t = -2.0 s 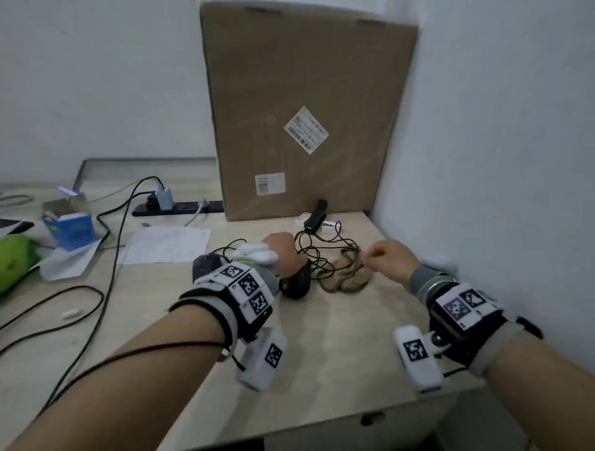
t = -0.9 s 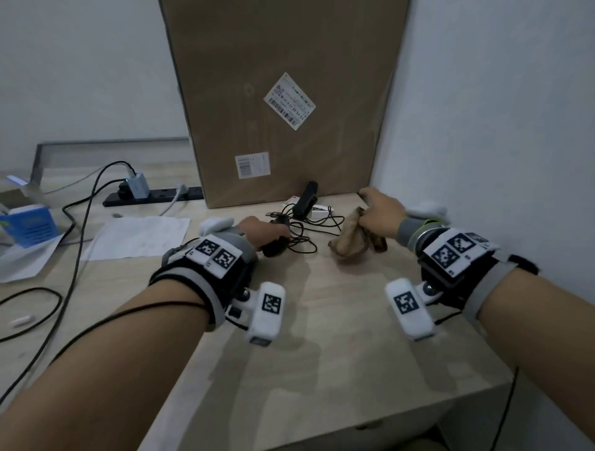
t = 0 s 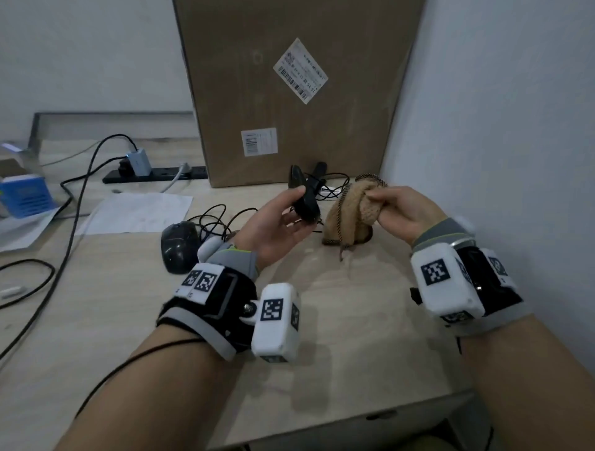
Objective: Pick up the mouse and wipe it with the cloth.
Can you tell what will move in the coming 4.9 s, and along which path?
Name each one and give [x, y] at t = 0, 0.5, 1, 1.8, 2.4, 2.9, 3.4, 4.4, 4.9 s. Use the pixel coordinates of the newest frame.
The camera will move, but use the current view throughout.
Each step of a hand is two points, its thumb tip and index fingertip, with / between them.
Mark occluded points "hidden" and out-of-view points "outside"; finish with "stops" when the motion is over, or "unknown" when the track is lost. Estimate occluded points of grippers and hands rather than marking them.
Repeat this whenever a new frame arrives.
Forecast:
black wired mouse: [303, 194] [312, 221] [318, 227] [310, 221] [316, 232] [300, 226] [314, 232] [304, 231] [302, 229]
tan woven cloth: [352, 216] [366, 222] [354, 229] [338, 246] [349, 230] [336, 239] [347, 224] [328, 231] [326, 231]
left hand: [305, 190]/[310, 196] [315, 211]/[322, 224] [309, 219]/[320, 226] [300, 216]/[318, 217] [308, 218]/[324, 221] [294, 217]/[310, 214] [309, 221]/[320, 215] [298, 218]/[315, 216] [295, 218]/[313, 215]
right hand: [367, 195]/[356, 187] [376, 182]/[365, 186] [352, 216]/[346, 194] [338, 250]/[318, 238] [359, 229]/[337, 204] [343, 241]/[320, 232] [355, 228]/[333, 207] [341, 238]/[316, 227] [336, 239]/[314, 227]

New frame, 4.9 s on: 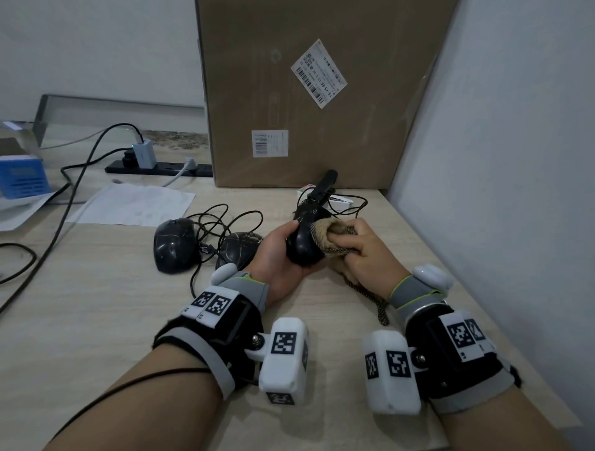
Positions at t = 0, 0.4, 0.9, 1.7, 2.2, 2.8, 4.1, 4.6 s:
black wired mouse: [307, 236] [302, 230] [311, 237] [315, 239] [307, 231] [318, 237] [312, 242] [321, 241]
tan woven cloth: [333, 240] [323, 261] [332, 239] [327, 241] [332, 245] [356, 230] [338, 238] [356, 236]
left hand: [300, 224]/[320, 223] [291, 220]/[316, 224] [295, 217]/[321, 218] [287, 209]/[328, 219] [282, 209]/[311, 212] [310, 223]/[327, 224] [309, 223]/[329, 224] [315, 225]/[330, 227]
right hand: [342, 250]/[320, 235] [339, 265]/[311, 258] [340, 252]/[318, 234] [338, 253]/[311, 234] [347, 252]/[320, 240] [364, 238]/[345, 211] [351, 244]/[325, 229] [365, 238]/[340, 221]

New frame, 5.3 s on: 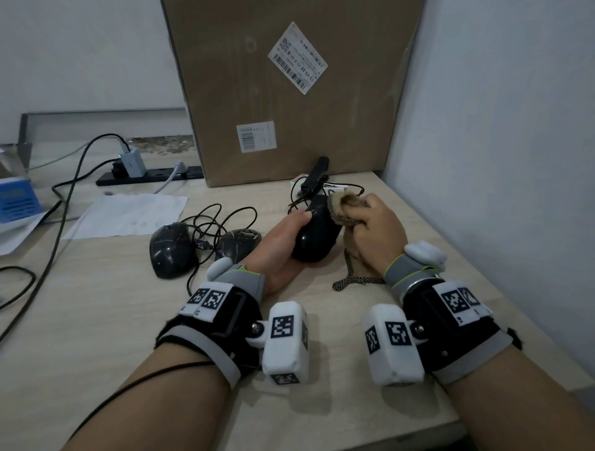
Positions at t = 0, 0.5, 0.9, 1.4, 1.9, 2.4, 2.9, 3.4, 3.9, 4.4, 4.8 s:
black wired mouse: [317, 230] [321, 233] [321, 232] [317, 231] [313, 235] [320, 233] [318, 231] [321, 236] [302, 219] [309, 215] [304, 200]
tan woven cloth: [348, 219] [352, 219] [356, 218] [352, 213] [335, 224] [353, 217] [354, 217] [345, 210] [315, 246] [327, 216] [335, 214]
left hand: [309, 216]/[325, 216] [314, 217]/[329, 217] [317, 219]/[330, 216] [312, 218]/[327, 216] [310, 218]/[323, 218] [312, 220]/[327, 214] [314, 215]/[332, 216] [310, 221]/[328, 210] [293, 212]/[309, 195] [308, 214]/[304, 195] [291, 196]/[311, 200]
right hand: [355, 225]/[330, 211] [361, 223]/[339, 205] [367, 225]/[346, 211] [359, 224]/[337, 211] [348, 230]/[321, 215] [361, 224]/[346, 218] [364, 219]/[343, 201] [359, 229]/[335, 205] [330, 246]/[303, 250] [308, 244]/[315, 196] [315, 220]/[319, 195]

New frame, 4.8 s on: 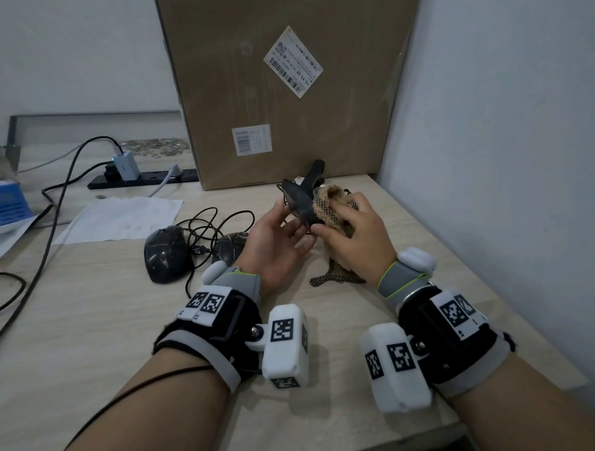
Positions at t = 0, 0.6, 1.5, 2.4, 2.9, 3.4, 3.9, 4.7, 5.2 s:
black wired mouse: [301, 204] [310, 223] [285, 213] [313, 227] [320, 235] [294, 221] [319, 238] [287, 209] [291, 207]
tan woven cloth: [332, 218] [337, 226] [315, 230] [338, 234] [346, 238] [313, 233] [340, 212] [316, 236] [308, 233]
left hand: [288, 199]/[308, 203] [305, 214]/[319, 216] [281, 207]/[294, 205] [312, 211]/[324, 199] [318, 216]/[333, 207] [281, 204]/[315, 206] [315, 214]/[337, 209] [273, 197]/[303, 190] [285, 196]/[318, 200]
right hand: [313, 224]/[316, 198] [322, 211]/[315, 204] [305, 233]/[293, 222] [323, 215]/[323, 205] [334, 203]/[329, 214] [306, 234]/[299, 215] [329, 206]/[329, 192] [306, 229]/[302, 196] [300, 238]/[293, 205]

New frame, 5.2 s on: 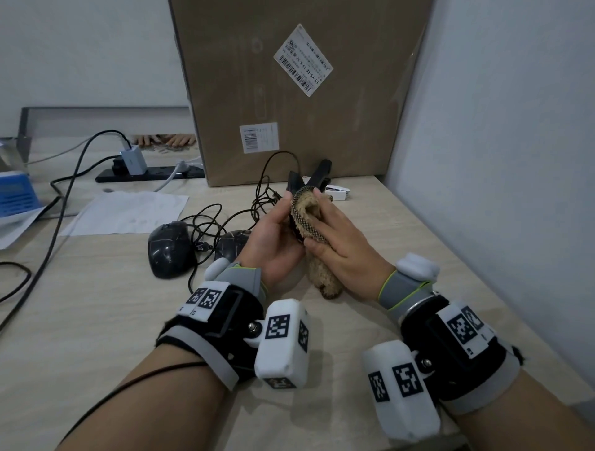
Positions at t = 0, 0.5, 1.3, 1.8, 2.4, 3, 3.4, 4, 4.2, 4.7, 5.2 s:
black wired mouse: [296, 206] [317, 218] [301, 212] [317, 240] [307, 220] [310, 222] [317, 247] [273, 199] [302, 210] [258, 187] [296, 204]
tan woven cloth: [312, 232] [333, 219] [328, 236] [347, 232] [337, 245] [343, 235] [352, 222] [369, 234] [359, 239] [354, 248] [363, 236]
left hand: [290, 195]/[323, 200] [316, 207]/[334, 210] [292, 192]/[317, 197] [316, 221]/[328, 233] [298, 208]/[311, 211] [303, 191]/[330, 200] [322, 211]/[342, 231] [257, 171]/[290, 174] [288, 178]/[326, 187] [241, 160]/[270, 159] [282, 171]/[321, 179]
right hand: [304, 237]/[298, 204] [326, 211]/[322, 179] [319, 218]/[319, 191] [350, 194]/[335, 224] [325, 211]/[312, 217] [337, 205]/[325, 195] [361, 189]/[340, 196] [377, 182]/[371, 208] [350, 196]/[344, 212] [334, 214]/[353, 234] [359, 192]/[369, 219]

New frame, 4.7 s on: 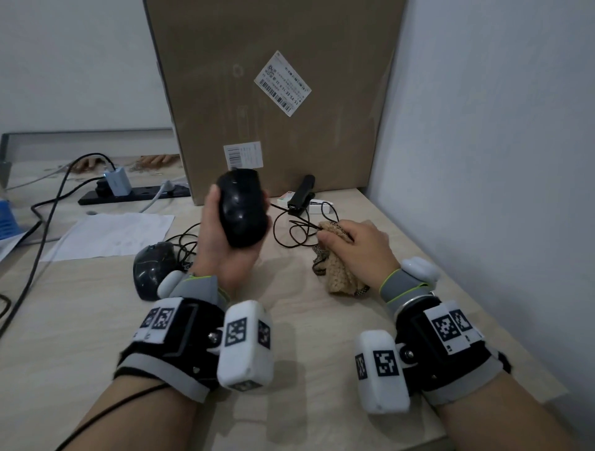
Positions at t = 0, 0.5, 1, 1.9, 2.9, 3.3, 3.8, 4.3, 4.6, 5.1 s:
black wired mouse: [242, 207] [278, 223] [294, 231] [289, 226] [249, 212] [299, 231] [213, 195] [272, 220] [291, 229] [236, 202]
tan woven cloth: [337, 262] [344, 250] [338, 269] [342, 251] [350, 250] [341, 267] [357, 263] [342, 252] [339, 264] [349, 262]
left hand: [224, 182]/[253, 179] [264, 191]/[301, 198] [281, 199]/[316, 206] [275, 198]/[306, 207] [232, 184]/[256, 186] [288, 200]/[321, 205] [200, 180]/[217, 177] [260, 191]/[285, 194] [280, 199]/[310, 204] [225, 185]/[245, 184]
right hand: [316, 230]/[336, 248] [338, 209]/[350, 233] [317, 230]/[329, 251] [336, 211]/[348, 234] [351, 213]/[359, 226] [329, 233]/[332, 245] [368, 231]/[372, 238] [331, 225]/[341, 235] [325, 236]/[331, 247] [339, 232]/[346, 241]

